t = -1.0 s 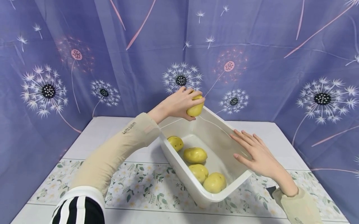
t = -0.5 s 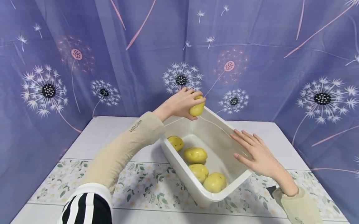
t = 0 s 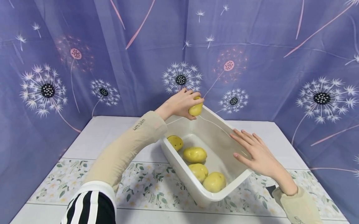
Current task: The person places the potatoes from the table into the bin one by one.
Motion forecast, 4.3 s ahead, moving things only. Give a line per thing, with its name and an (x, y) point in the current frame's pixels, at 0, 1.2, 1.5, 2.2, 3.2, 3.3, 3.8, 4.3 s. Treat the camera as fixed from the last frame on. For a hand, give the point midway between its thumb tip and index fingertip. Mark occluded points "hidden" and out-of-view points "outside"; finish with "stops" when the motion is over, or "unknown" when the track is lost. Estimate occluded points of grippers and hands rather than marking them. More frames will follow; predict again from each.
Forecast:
yellow potato: (195, 106) (208, 150) stops
left hand: (201, 111) (198, 112) (197, 112) (195, 113) (187, 120) (187, 121) (183, 125) (174, 133)

